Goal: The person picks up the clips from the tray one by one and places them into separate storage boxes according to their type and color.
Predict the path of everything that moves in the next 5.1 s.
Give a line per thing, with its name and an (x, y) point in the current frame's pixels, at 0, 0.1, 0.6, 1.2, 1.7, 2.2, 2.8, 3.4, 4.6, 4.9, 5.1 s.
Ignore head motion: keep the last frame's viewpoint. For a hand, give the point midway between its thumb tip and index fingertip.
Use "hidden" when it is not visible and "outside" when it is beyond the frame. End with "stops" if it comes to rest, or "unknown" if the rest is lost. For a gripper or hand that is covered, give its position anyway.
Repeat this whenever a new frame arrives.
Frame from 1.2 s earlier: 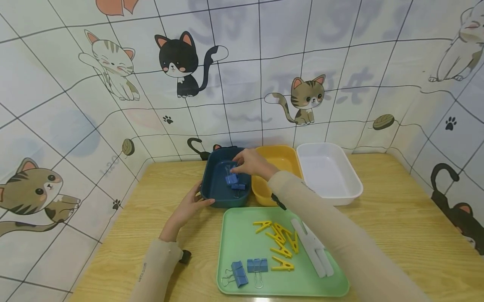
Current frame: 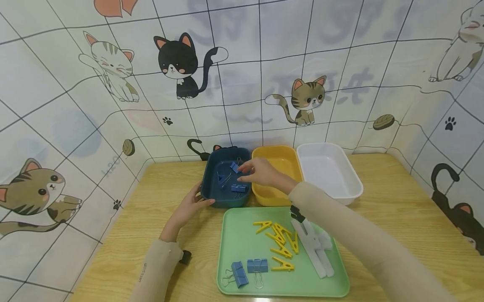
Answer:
blue binder clip: (258, 267) (258, 267) (258, 267) (258, 267) (258, 267) (258, 267) (258, 267) (258, 266) (253, 252) (253, 248) (252, 242)
right hand: (241, 176) (242, 177) (246, 191) (251, 210) (251, 227) (256, 243) (262, 261) (263, 266) (260, 255) (259, 249) (258, 245)

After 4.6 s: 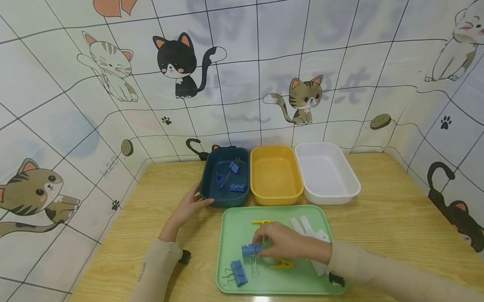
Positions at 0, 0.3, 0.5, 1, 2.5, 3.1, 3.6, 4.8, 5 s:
blue binder clip: (252, 251) (251, 246) (250, 241) (249, 228) (244, 201) (243, 193) (241, 188) (238, 173) (236, 171)
right hand: (258, 253) (257, 248) (256, 243) (254, 230) (250, 202) (250, 195) (248, 189) (244, 174) (244, 172)

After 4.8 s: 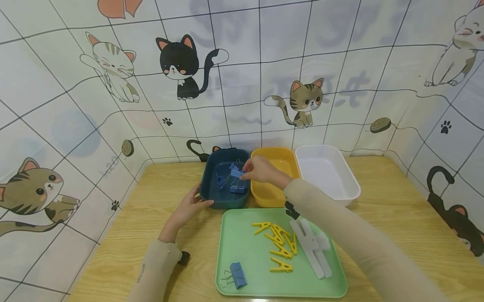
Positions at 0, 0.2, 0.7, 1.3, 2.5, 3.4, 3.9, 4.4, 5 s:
right hand: (245, 176) (245, 173) (244, 171) (242, 170) (246, 177) (250, 191) (253, 200) (251, 208) (246, 231)

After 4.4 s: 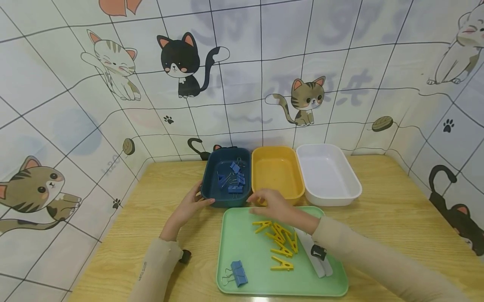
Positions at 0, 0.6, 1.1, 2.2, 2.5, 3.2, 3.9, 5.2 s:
blue binder clip: (238, 273) (238, 273) (238, 273) (238, 273) (238, 273) (238, 270) (237, 261) (236, 231)
right hand: (252, 207) (246, 229) (246, 247) (244, 268) (243, 270) (240, 272) (238, 263) (239, 234)

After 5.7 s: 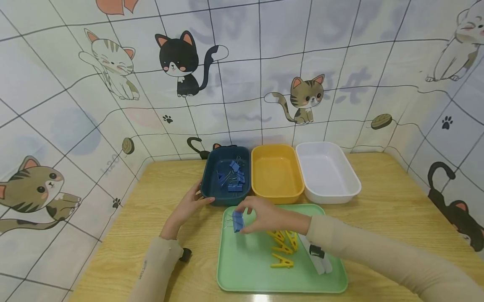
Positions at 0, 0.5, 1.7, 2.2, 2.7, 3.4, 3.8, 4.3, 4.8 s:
blue binder clip: (237, 221) (239, 212) (241, 191) (239, 184) (239, 179) (237, 174) stops
right hand: (240, 224) (242, 215) (243, 193) (241, 186) (241, 179) (238, 175) stops

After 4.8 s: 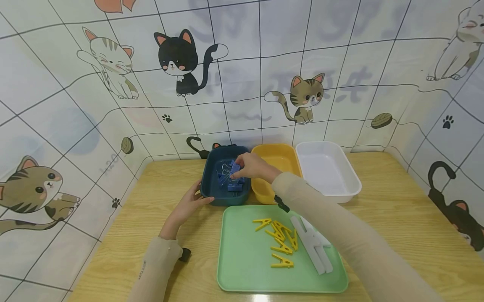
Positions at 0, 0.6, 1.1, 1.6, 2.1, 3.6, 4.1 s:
right hand: (237, 171) (239, 171) (242, 178) (246, 183) (253, 190) (266, 218) (267, 223)

